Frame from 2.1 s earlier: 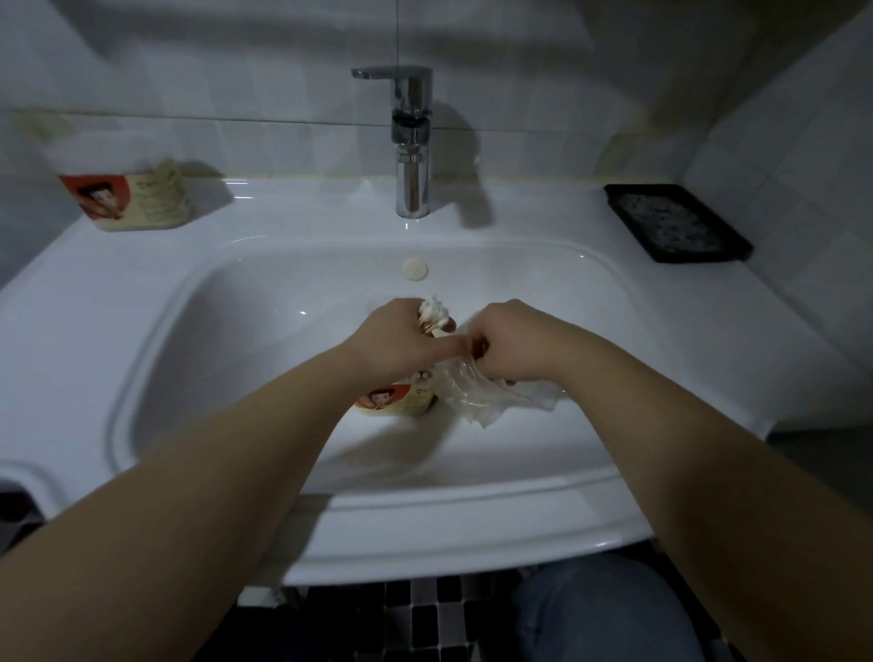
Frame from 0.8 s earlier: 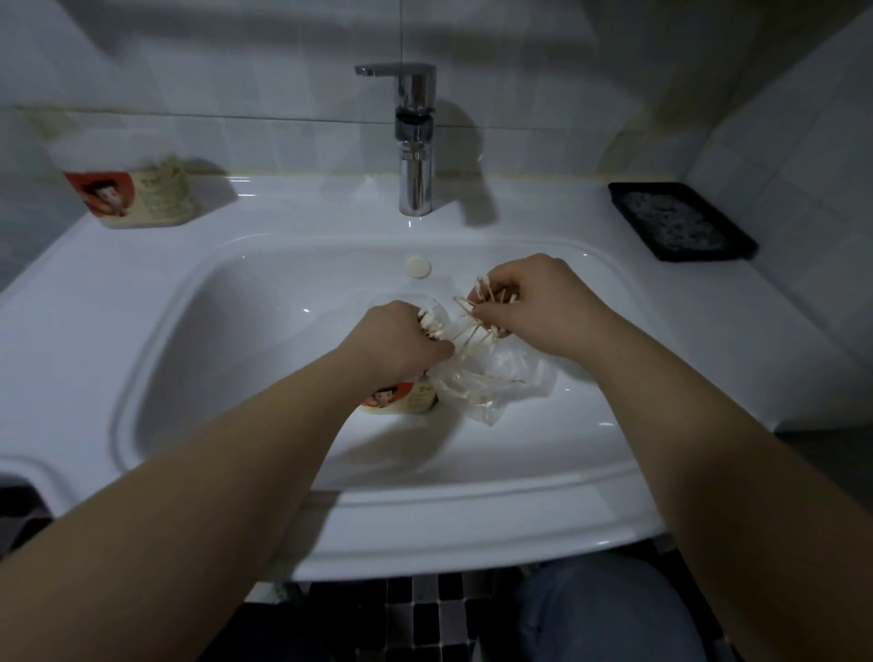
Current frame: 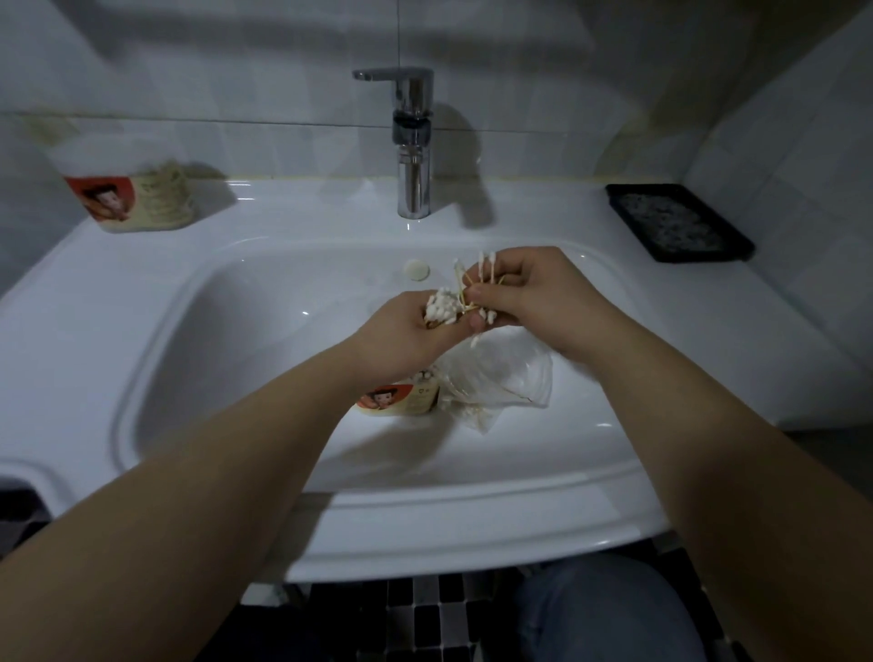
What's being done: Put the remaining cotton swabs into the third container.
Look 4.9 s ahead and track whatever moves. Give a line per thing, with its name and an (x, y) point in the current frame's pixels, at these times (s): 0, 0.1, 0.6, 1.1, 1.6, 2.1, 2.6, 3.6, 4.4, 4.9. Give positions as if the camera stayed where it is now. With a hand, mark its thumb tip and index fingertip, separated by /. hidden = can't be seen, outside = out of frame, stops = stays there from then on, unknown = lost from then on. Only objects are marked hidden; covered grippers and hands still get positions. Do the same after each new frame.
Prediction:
bundle of cotton swabs: (439, 310) (442, 310) (432, 305) (419, 287) (432, 299) (413, 287) (413, 282) (406, 278) (376, 280) (401, 283)
left hand: (483, 315)/(475, 327) (482, 310)/(475, 329) (464, 314)/(449, 329) (459, 305)/(435, 309) (463, 311)/(457, 321) (462, 281)/(445, 308) (454, 281)/(453, 296) (440, 263)/(440, 288) (408, 263)/(407, 282) (427, 267)/(437, 291)
right hand: (474, 295)/(468, 283) (476, 293)/(469, 282) (479, 291)/(479, 280) (470, 302)/(467, 293) (472, 296)/(472, 285) (465, 299)/(462, 289) (457, 327)/(445, 308) (457, 337)/(454, 343) (452, 316)/(440, 309) (474, 290)/(460, 269)

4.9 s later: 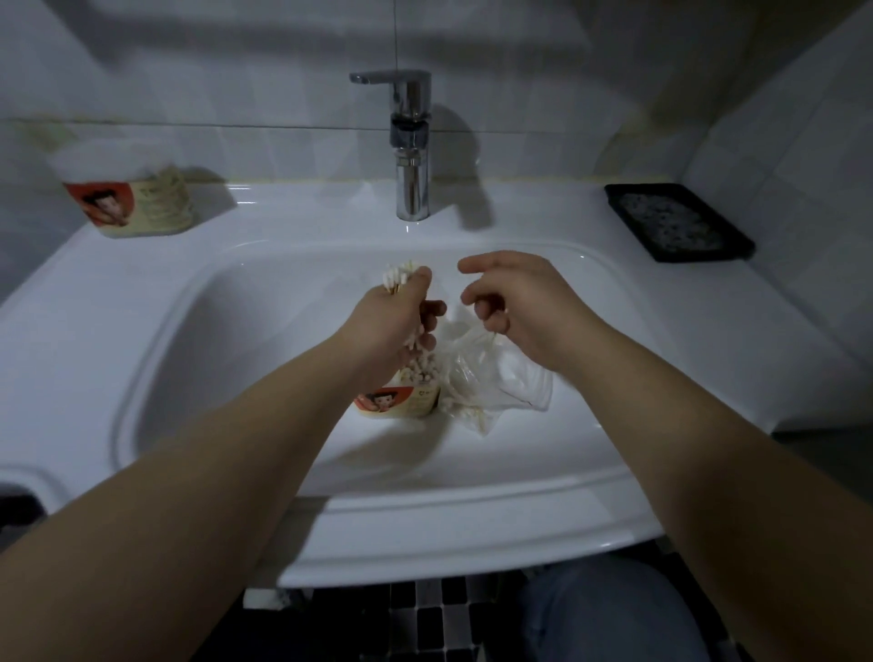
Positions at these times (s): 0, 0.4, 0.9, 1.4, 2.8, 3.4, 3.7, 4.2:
bundle of cotton swabs: (400, 285) (431, 297) (425, 299) (425, 310) (404, 297) (386, 287) (392, 290) (404, 299)
clear plastic bag: (491, 378) (491, 378) (491, 378) (491, 378) (491, 378) (482, 402) (481, 405) (486, 409)
left hand: (426, 269)/(437, 293) (471, 292)/(475, 315) (461, 300)/(459, 318) (455, 301)/(457, 314) (425, 276)/(431, 290) (418, 284)/(413, 292) (424, 291)/(418, 298) (437, 303)/(433, 309)
right hand: (474, 292)/(459, 271) (493, 282)/(460, 259) (488, 308)/(450, 268) (420, 377)/(419, 261) (428, 329)/(455, 333) (478, 386)/(463, 395) (480, 394)/(492, 408) (487, 391)/(491, 409)

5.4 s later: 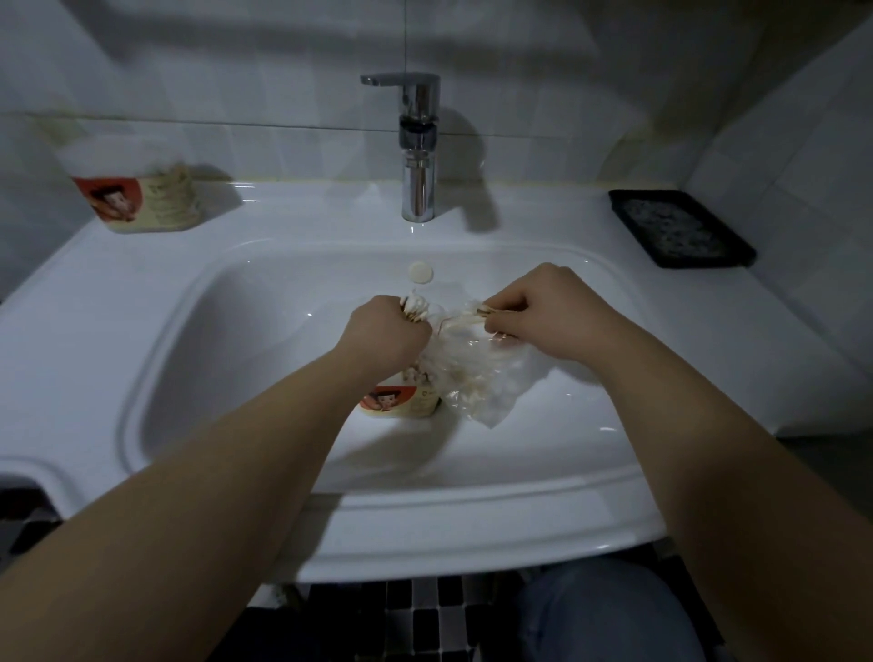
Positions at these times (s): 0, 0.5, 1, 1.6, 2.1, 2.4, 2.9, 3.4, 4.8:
bundle of cotton swabs: (413, 310) (419, 285) (416, 287) (396, 283) (397, 290) (392, 287) (411, 286) (406, 284) (389, 286)
left hand: (426, 317)/(417, 337) (453, 280)/(437, 306) (465, 290)/(454, 299) (435, 270)/(442, 276) (416, 272)/(425, 275) (418, 280)/(425, 284) (463, 274)/(457, 299) (442, 268)/(448, 277) (419, 276)/(418, 272)
right hand: (496, 323)/(483, 325) (489, 293)/(484, 276) (465, 285)/(455, 272) (471, 288)/(465, 277) (455, 294)/(450, 291) (454, 298)/(449, 296) (468, 305)/(444, 305) (453, 294)/(443, 298) (491, 303)/(477, 313)

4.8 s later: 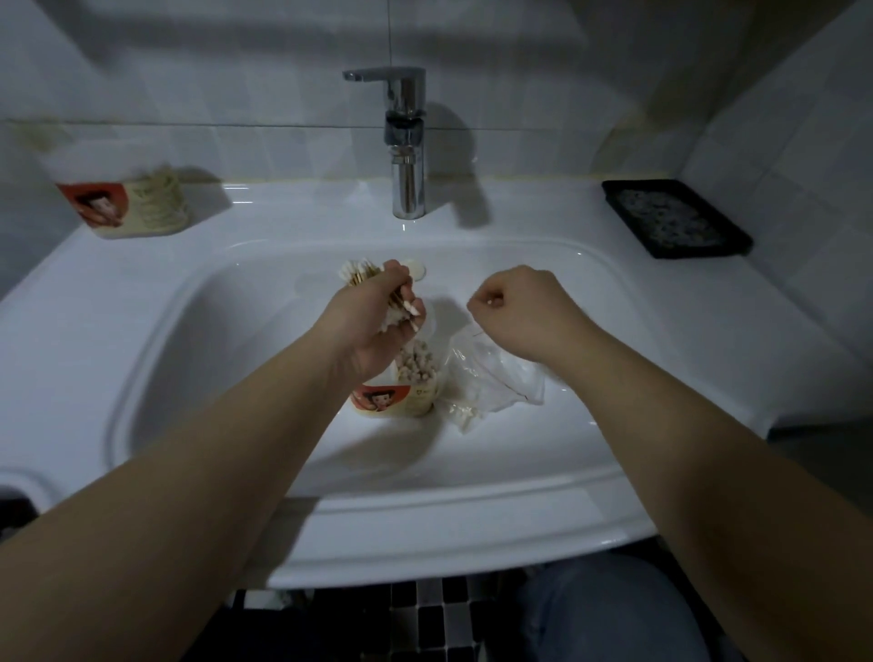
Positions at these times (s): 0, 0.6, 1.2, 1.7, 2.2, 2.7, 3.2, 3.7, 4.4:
bundle of cotton swabs: (379, 285) (389, 298) (392, 302) (392, 305) (392, 306) (383, 292) (414, 297) (434, 326) (409, 298)
clear plastic bag: (488, 377) (485, 406) (480, 412) (480, 398) (484, 391) (481, 390) (485, 413) (478, 403) (486, 397)
left hand: (410, 274)/(408, 270) (418, 298)/(413, 281) (420, 297)/(420, 290) (426, 291)/(422, 288) (423, 300)/(424, 290) (410, 300)/(418, 283) (449, 301)/(440, 314) (454, 357)/(441, 346) (446, 314)/(446, 295)
right hand: (483, 299)/(469, 310) (488, 398)/(467, 407) (475, 401)/(478, 404) (486, 388)/(486, 400) (498, 375)/(491, 389) (500, 377)/(486, 392) (479, 402)/(483, 413) (478, 357)/(459, 359) (479, 335)/(469, 321)

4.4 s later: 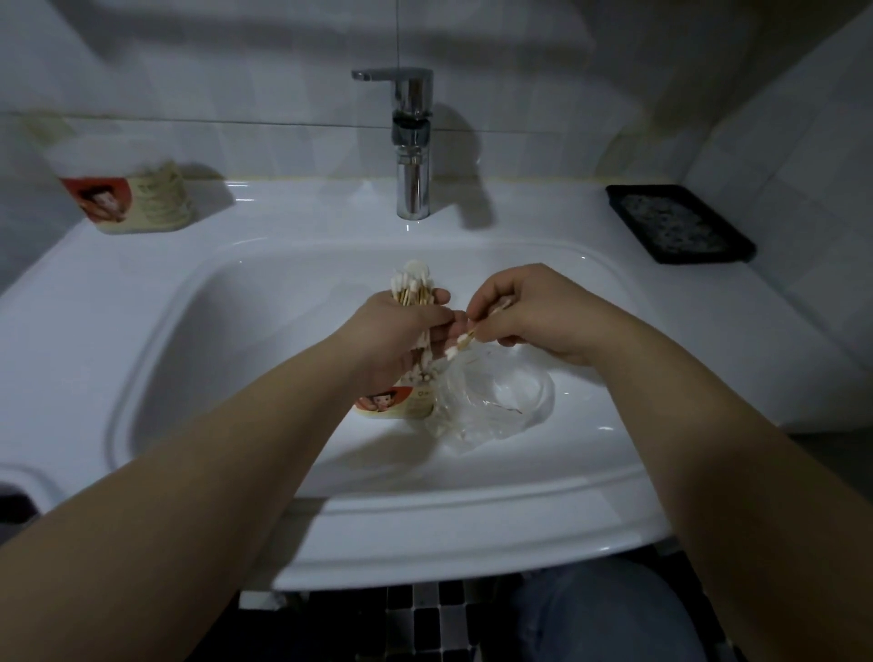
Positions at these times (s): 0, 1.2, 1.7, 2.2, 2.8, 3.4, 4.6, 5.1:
bundle of cotton swabs: (413, 299) (421, 312) (395, 294) (401, 297) (404, 301) (394, 293) (405, 293) (414, 299)
clear plastic bag: (488, 396) (488, 396) (483, 411) (485, 422) (499, 351) (478, 335) (484, 342) (495, 333)
left hand: (450, 316)/(450, 296) (457, 307)/(469, 315) (434, 295)/(421, 305) (438, 303)/(427, 311) (443, 305)/(437, 322) (425, 319)/(420, 307) (437, 319)/(431, 306) (440, 329)/(442, 318)
right hand: (483, 337)/(473, 323) (454, 322)/(434, 292) (491, 391)/(469, 407) (473, 411)/(483, 431) (495, 346)/(470, 347) (491, 316)/(478, 331) (473, 325)/(461, 322) (489, 316)/(468, 308)

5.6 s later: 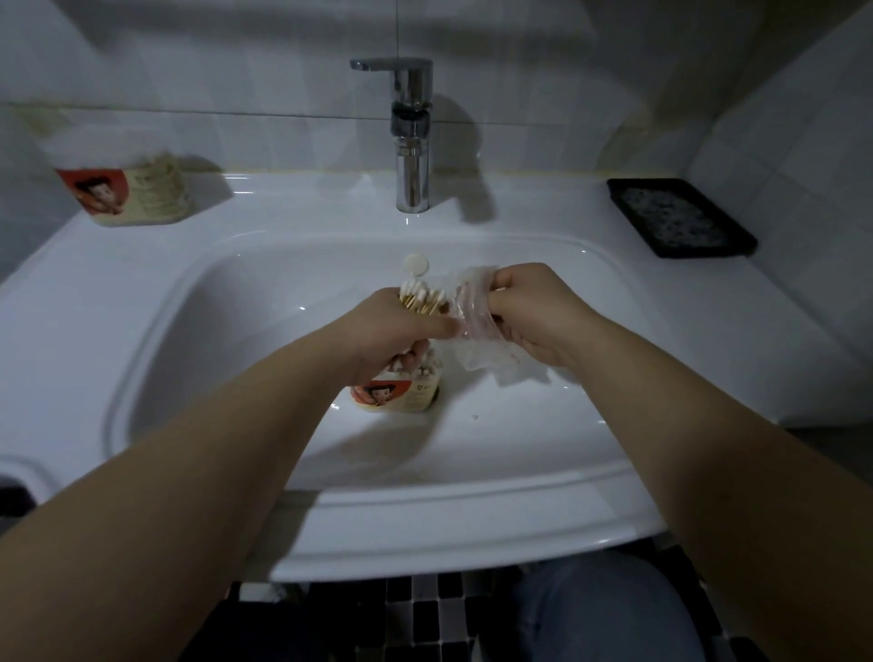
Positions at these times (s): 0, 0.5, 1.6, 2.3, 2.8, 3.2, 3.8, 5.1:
bundle of cotton swabs: (423, 300) (374, 285) (405, 278) (392, 274) (415, 304) (416, 310) (413, 282) (391, 310)
clear plastic bag: (482, 328) (442, 305) (499, 395) stops
left hand: (453, 331)/(439, 327) (403, 308)/(392, 304) (440, 290)/(437, 301) (429, 269)/(426, 286) (443, 294)/(448, 300) (441, 296)/(462, 307) (436, 312)/(432, 313) (425, 351)/(398, 273)
right hand: (488, 319)/(474, 314) (477, 297)/(478, 298) (462, 281)/(457, 280) (437, 299)/(432, 261) (414, 369)/(422, 245) (409, 383)/(414, 255) (409, 282)/(421, 254) (374, 288)/(386, 313)

